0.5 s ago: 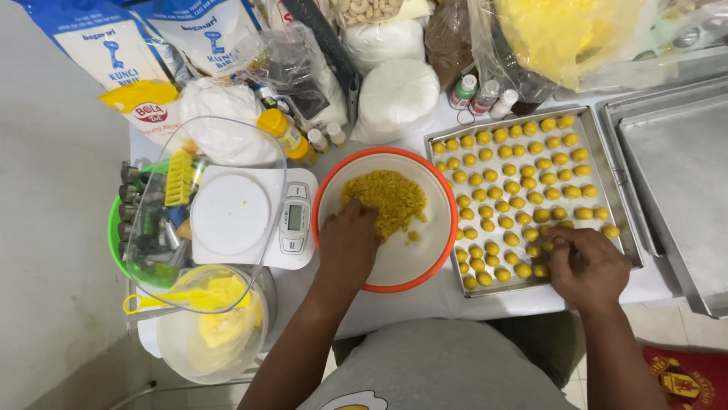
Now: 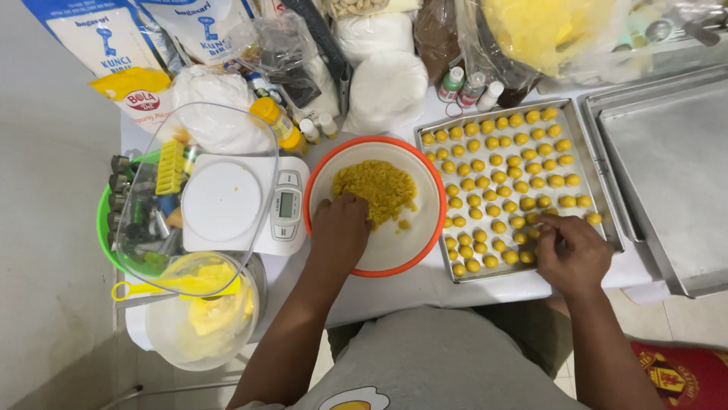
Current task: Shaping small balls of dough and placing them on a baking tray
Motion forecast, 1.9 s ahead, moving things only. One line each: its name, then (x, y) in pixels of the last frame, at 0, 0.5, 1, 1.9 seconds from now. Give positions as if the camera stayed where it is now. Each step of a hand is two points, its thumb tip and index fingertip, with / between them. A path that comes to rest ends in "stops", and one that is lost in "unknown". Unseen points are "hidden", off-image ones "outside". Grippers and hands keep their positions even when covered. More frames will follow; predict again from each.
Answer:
left hand: (367, 222)/(360, 221) (354, 223)/(358, 225) (352, 223)/(354, 222) (422, 233)/(413, 212)
right hand: (552, 227)/(540, 219) (551, 227)/(538, 220) (550, 228)/(536, 219) (425, 229)/(421, 216)

